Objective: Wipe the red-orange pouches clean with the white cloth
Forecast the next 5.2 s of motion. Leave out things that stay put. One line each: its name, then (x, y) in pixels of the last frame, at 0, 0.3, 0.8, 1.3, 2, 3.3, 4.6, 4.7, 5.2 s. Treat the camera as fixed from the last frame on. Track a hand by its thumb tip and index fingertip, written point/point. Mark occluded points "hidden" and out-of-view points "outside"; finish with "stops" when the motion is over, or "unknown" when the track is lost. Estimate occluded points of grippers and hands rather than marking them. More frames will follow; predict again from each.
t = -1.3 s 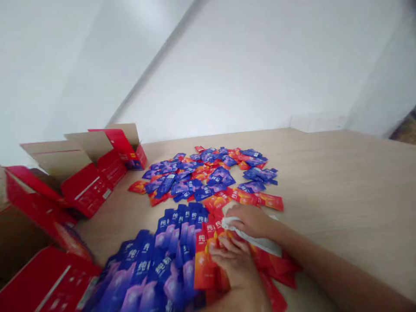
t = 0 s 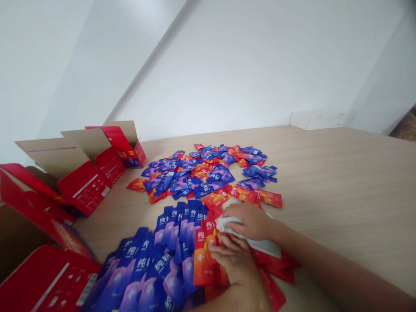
right hand: (229, 225)/(224, 221) (232, 218)/(230, 217) (231, 220)/(229, 219) (230, 221)/(227, 219) (230, 226)/(225, 222) (232, 219)/(230, 217) (233, 231)/(230, 228) (234, 224)/(232, 221) (233, 224)/(230, 220)

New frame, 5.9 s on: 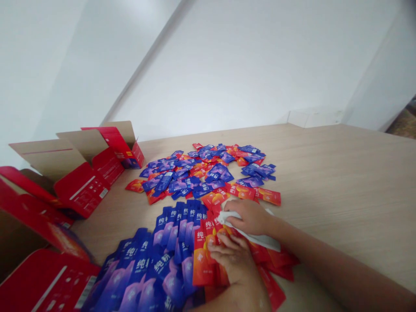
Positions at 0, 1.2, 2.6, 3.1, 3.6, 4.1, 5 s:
white cloth: (247, 235) (250, 246) (247, 235) stops
right hand: (229, 221)/(226, 216) (227, 230)/(225, 228) (230, 218)/(227, 214) (231, 220)/(228, 216) (231, 220)/(228, 217) (231, 223)/(228, 219) (231, 218)/(229, 215)

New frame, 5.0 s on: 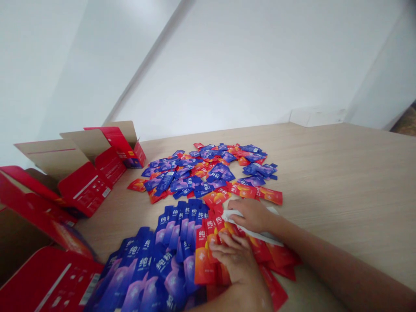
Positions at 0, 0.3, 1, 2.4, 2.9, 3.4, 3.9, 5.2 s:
white cloth: (249, 232) (251, 238) (249, 233) (249, 234) (249, 231) (249, 234) (249, 231) (252, 241)
left hand: (232, 252)/(231, 237) (233, 251)/(232, 236) (232, 251)/(231, 237) (242, 250)/(235, 238) (237, 253)/(233, 236) (231, 252)/(230, 237) stops
right hand: (232, 216)/(231, 214) (231, 223)/(229, 220) (232, 217)/(229, 211) (232, 219)/(229, 213) (233, 215)/(229, 210) (234, 217)/(230, 213) (235, 216)/(233, 214) (233, 229)/(230, 225)

